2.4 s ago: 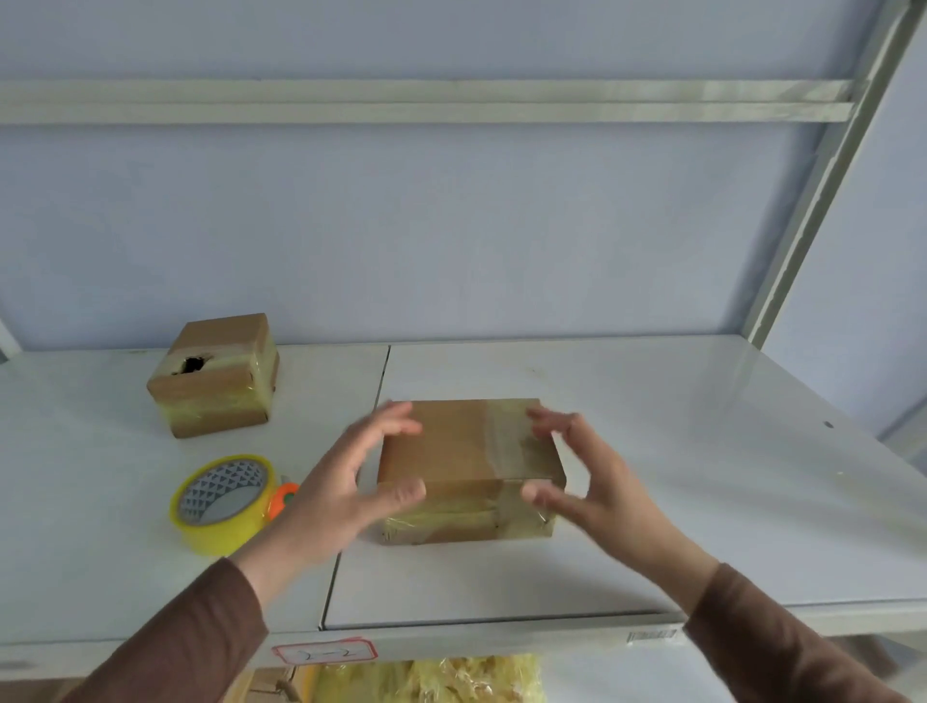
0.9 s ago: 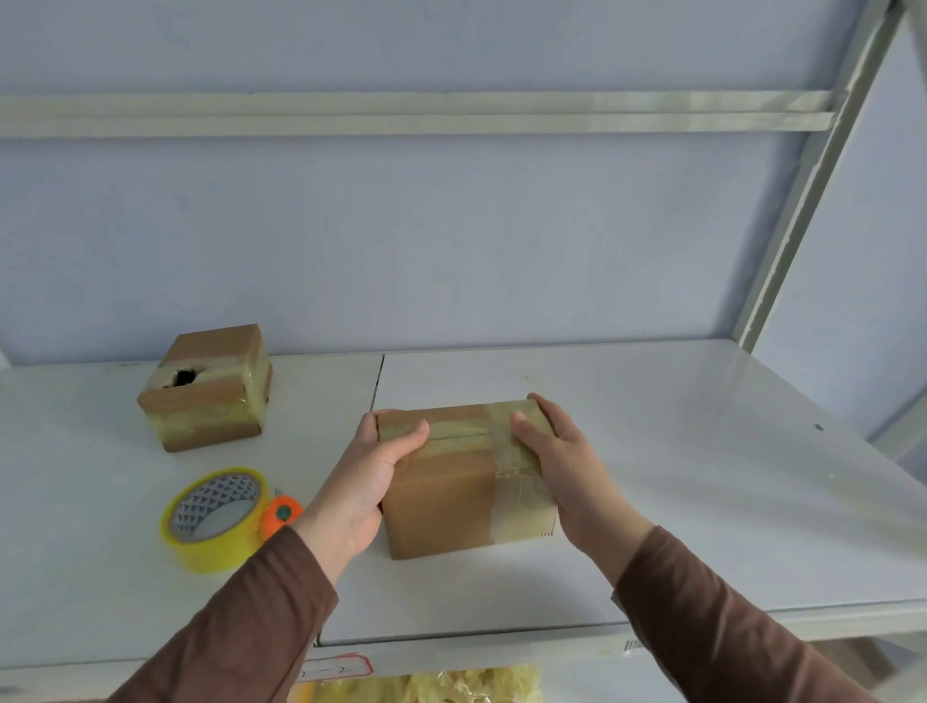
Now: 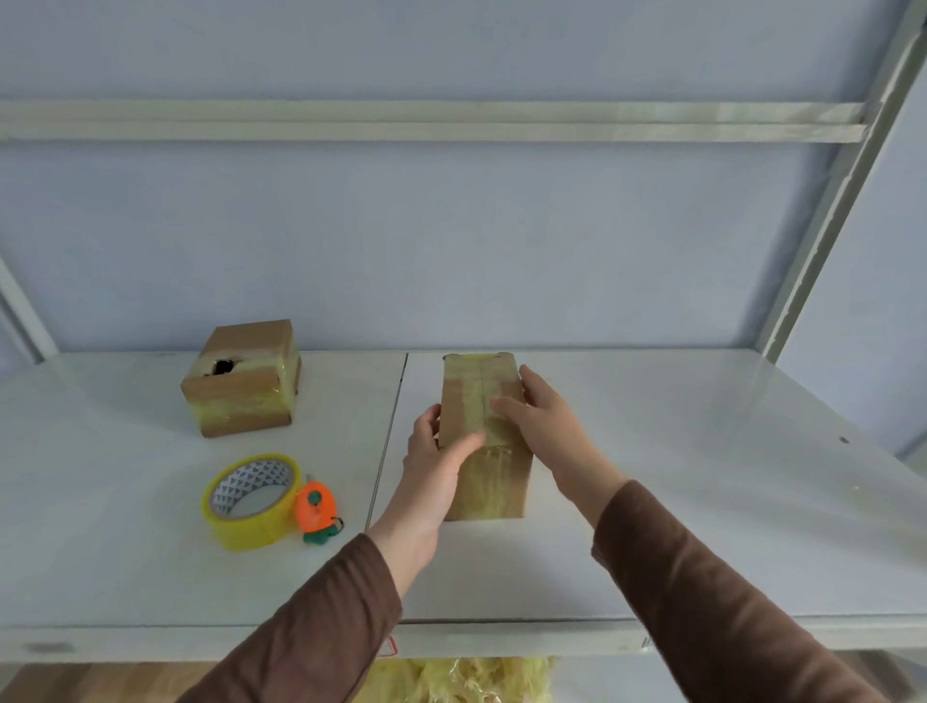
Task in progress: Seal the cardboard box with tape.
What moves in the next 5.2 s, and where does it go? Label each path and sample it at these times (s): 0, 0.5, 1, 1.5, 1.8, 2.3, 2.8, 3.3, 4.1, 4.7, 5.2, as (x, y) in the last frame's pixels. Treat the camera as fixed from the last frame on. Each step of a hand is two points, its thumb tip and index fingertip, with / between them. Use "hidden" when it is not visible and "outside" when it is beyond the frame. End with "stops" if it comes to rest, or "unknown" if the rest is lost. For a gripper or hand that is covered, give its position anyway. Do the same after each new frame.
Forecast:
yellow tape roll: (253, 500) (253, 500) (276, 524) (360, 577) (410, 559) (498, 605) (563, 666) (543, 537) (528, 530) (542, 537) (571, 436)
orange carrot-shaped cutter: (316, 510) (316, 510) (331, 501) (404, 470) (551, 444) (545, 547) (579, 580) (562, 491) (558, 504) (565, 514) (604, 397)
left hand: (484, 425)/(455, 399) (297, 518)/(308, 421) (322, 528)/(320, 482) (408, 514)/(418, 505) (434, 460)/(451, 455) (482, 353)/(501, 366) (501, 308)/(511, 321) (499, 345)/(492, 357) (484, 348)/(492, 337) (494, 479)/(531, 412) (495, 372)/(528, 351)
right hand: (493, 401)/(501, 373) (368, 467)/(364, 417) (322, 515)/(333, 501) (373, 461)/(414, 461) (507, 421)/(526, 441) (493, 519)/(464, 474) (504, 556)/(496, 505) (509, 476)/(502, 464) (506, 486)/(503, 464) (514, 502)/(508, 474) (551, 384)/(530, 354)

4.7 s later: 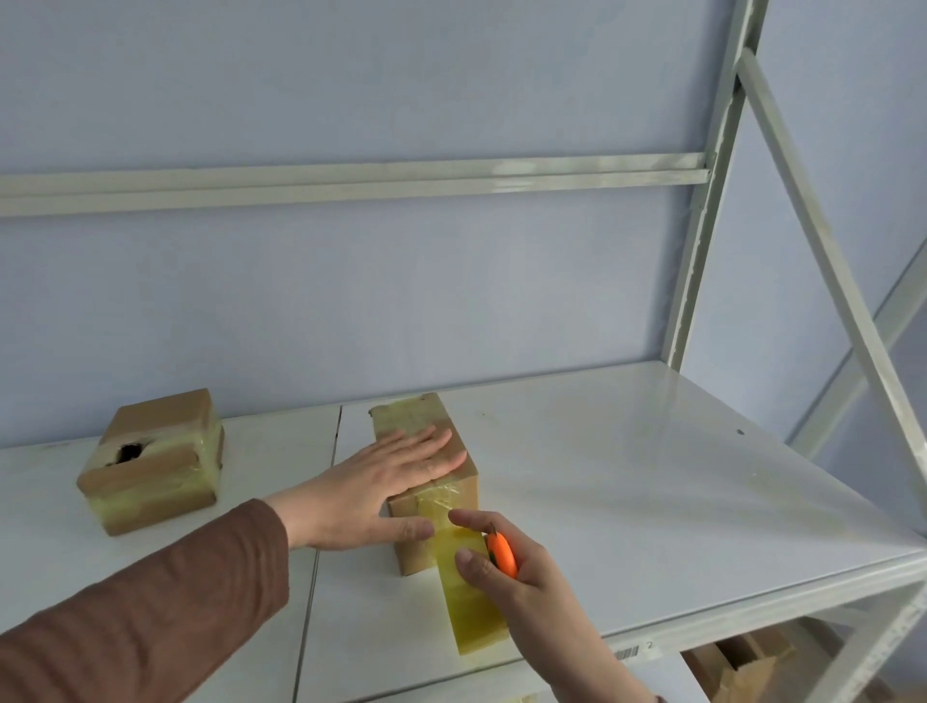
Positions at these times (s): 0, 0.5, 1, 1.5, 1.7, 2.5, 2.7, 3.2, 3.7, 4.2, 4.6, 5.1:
taped cardboard box with white label: (427, 481) (416, 471) (409, 463) (397, 450) (412, 442) (390, 418) (390, 429) (400, 439) (408, 437) stops
yellow tape roll: (471, 587) (472, 487) (399, 359) (433, 420) (456, 516) (408, 448) (397, 432) (419, 493) (441, 545) (420, 538) stops
orange carrot-shaped cutter: (501, 554) (514, 439) (447, 361) (479, 390) (487, 477) (468, 462) (444, 462) (450, 465) (462, 504) (454, 521) (488, 490) (443, 454)
left hand: (435, 528)/(464, 454) (424, 420)/(453, 395) (396, 434)/(400, 358) (393, 419)/(407, 371) (401, 419)/(416, 370) (372, 393)/(397, 358) (371, 417)/(391, 365) (387, 436)/(413, 400) (396, 484)/(425, 404) (389, 494)/(380, 391) (412, 482)/(413, 480) (417, 481)/(432, 487)
right hand: (455, 549)/(446, 521) (471, 430)/(450, 402) (413, 346)/(413, 375) (434, 395)/(428, 415) (445, 476)/(455, 497) (426, 462)/(418, 457) (404, 459)/(407, 462) (416, 462)/(431, 488) (429, 502)/(460, 526) (415, 506)/(427, 526) (454, 486)/(483, 478) (437, 457)/(448, 447)

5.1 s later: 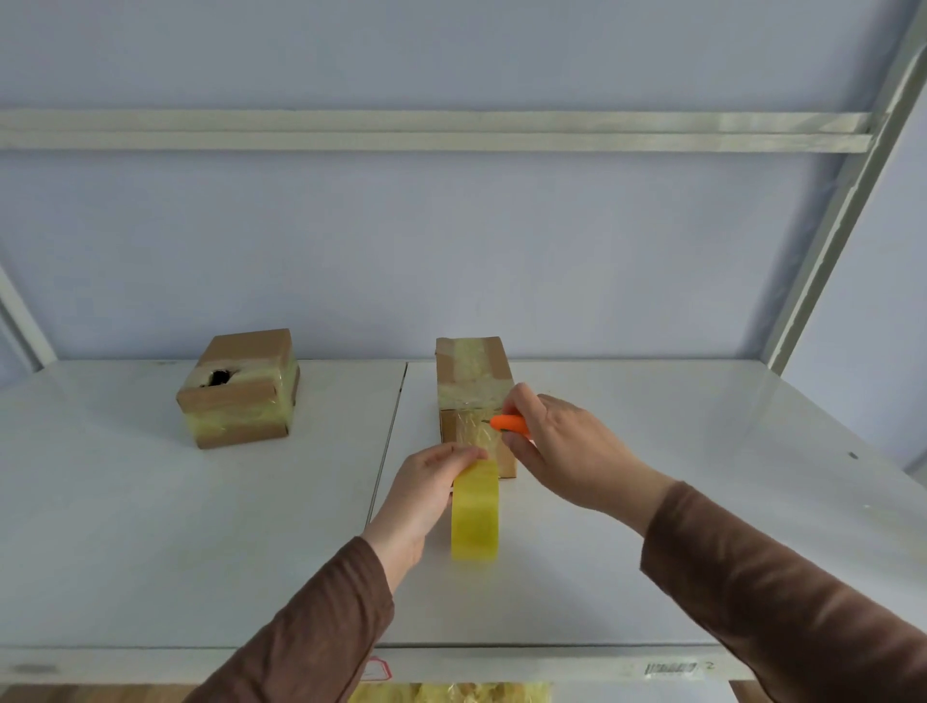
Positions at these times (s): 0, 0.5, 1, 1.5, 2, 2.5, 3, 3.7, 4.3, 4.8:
taped cardboard box with white label: (474, 400) (474, 400) (474, 400) (474, 400) (474, 400) (474, 400) (474, 400) (470, 404) (461, 405) (476, 453)
yellow tape roll: (475, 509) (467, 512) (432, 521) (347, 558) (309, 577) (240, 539) (233, 531) stops
orange carrot-shaped cutter: (510, 425) (519, 433) (502, 413) (389, 487) (316, 486) (301, 529) stops
left hand: (477, 447)/(491, 456) (481, 449)/(491, 457) (456, 457)/(467, 469) (382, 493)/(390, 510) (333, 521)/(342, 504) (314, 531)/(291, 455) (436, 449)/(423, 394) (474, 424)/(462, 400) (512, 473)/(511, 405) (425, 376)/(418, 339)
right hand: (502, 427)/(514, 419) (516, 431)/(518, 423) (488, 412)/(496, 398) (369, 487)/(383, 486) (309, 480)/(310, 486) (309, 497)/(315, 510) (489, 411)/(489, 396) (484, 423)/(497, 402) (542, 407)/(520, 385) (533, 388)/(528, 372)

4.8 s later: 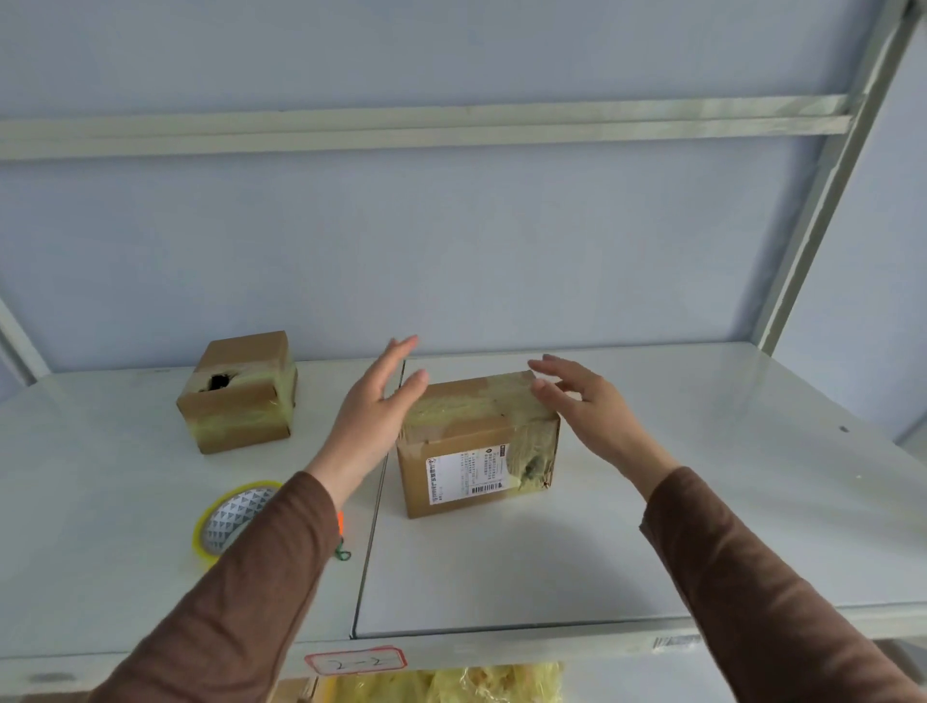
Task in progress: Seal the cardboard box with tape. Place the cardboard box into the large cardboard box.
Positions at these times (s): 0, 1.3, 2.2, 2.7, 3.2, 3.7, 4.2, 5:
taped cardboard box with white label: (479, 444) (486, 464) (488, 468) (486, 457) (494, 433) (518, 403) outside outside
left hand: (427, 370)/(418, 333) (432, 407)/(418, 402) (437, 428)/(413, 370) (452, 418)/(431, 401) (482, 447)/(474, 402) (511, 439)/(495, 405) outside/(857, 547) outside
right hand: (533, 377)/(527, 362) (534, 407)/(549, 386) (541, 440)/(546, 378) (520, 414)/(526, 384) (546, 407)/(558, 384) (540, 449)/(567, 408) outside outside

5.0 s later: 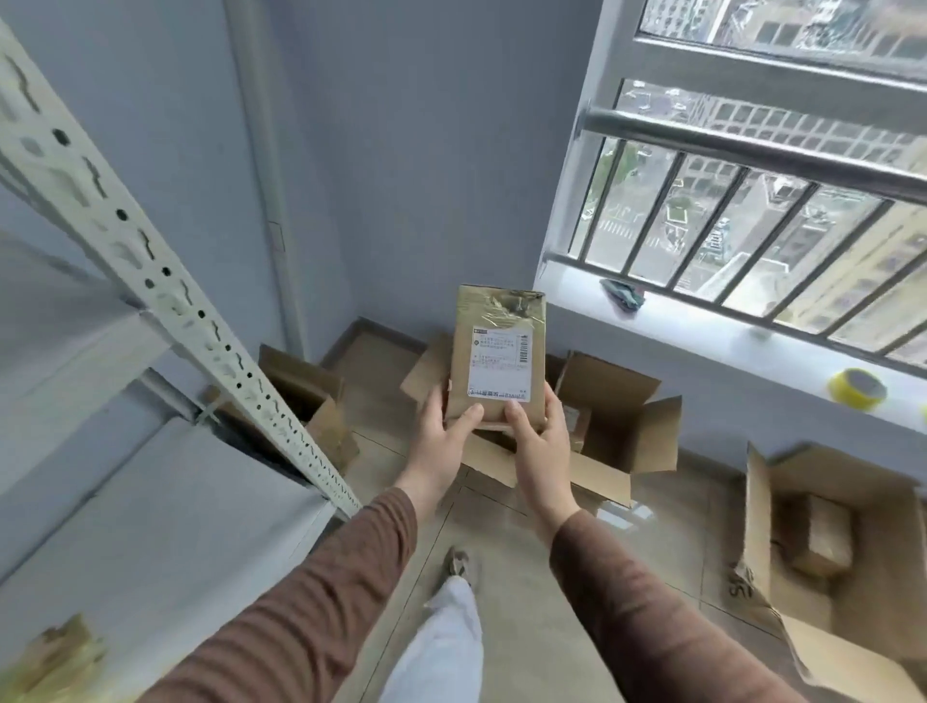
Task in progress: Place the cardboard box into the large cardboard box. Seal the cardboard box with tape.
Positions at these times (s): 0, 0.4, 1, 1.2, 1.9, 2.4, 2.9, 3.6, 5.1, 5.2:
taped cardboard box with white label: (498, 355) (575, 342) (605, 384) (594, 396) (578, 404) (593, 369) hidden hidden hidden hidden
left hand: (479, 405)/(469, 375) (557, 375)/(536, 362) (593, 401)/(581, 398) (586, 410)/(567, 414) (566, 425)/(567, 427) (546, 384)/(547, 393) (421, 306)/(418, 301) unknown
right hand: (509, 400)/(538, 378) (577, 377)/(590, 373) (612, 410)/(615, 407) (602, 418)/(607, 417) (582, 431)/(587, 427) (570, 375)/(568, 370) (456, 285)/(448, 285) outside unknown

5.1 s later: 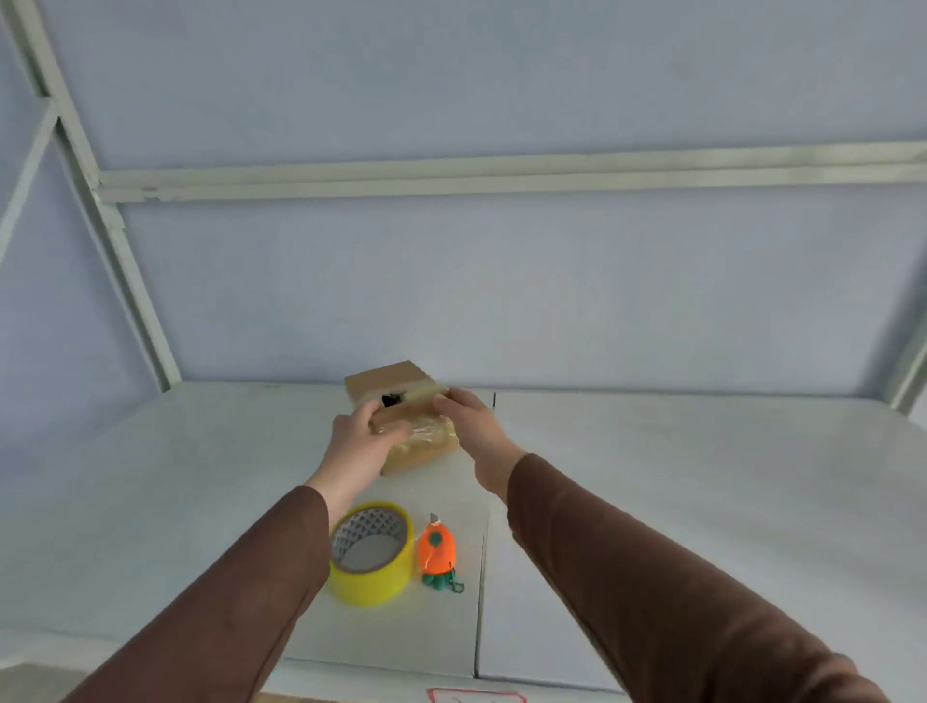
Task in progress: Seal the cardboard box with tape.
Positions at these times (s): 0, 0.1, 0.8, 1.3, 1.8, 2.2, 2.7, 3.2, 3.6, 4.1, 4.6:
cardboard box with a hole: (401, 415) (442, 430) (581, 467) (600, 461) stops
yellow tape roll: (371, 552) (371, 552) (371, 552) (371, 552) (410, 571) (531, 577) (624, 561) (703, 561) (735, 587) (719, 577) (715, 573)
orange carrot-shaped cutter: (437, 552) (437, 552) (437, 552) (437, 552) (467, 523) (560, 503) (762, 492) (741, 559) (743, 544) (725, 534) (721, 534)
left hand: (407, 418)/(386, 394) (468, 437)/(449, 406) (540, 443)/(512, 416) (442, 555)/(441, 487) (463, 548)/(449, 536) (558, 524)/(554, 531) (636, 489)/(624, 509) (635, 381)/(635, 393) (640, 377)/(633, 385) (625, 397)/(616, 388) (630, 397)/(629, 398)
right hand: (437, 400)/(435, 395) (495, 403)/(497, 398) (648, 455)/(648, 446) (530, 510)/(535, 475) (459, 541)/(454, 534) (546, 497)/(567, 515) (723, 464)/(737, 497) (697, 536)/(704, 468) (700, 517)/(696, 516) (681, 514)/(680, 511) (679, 512)/(678, 509)

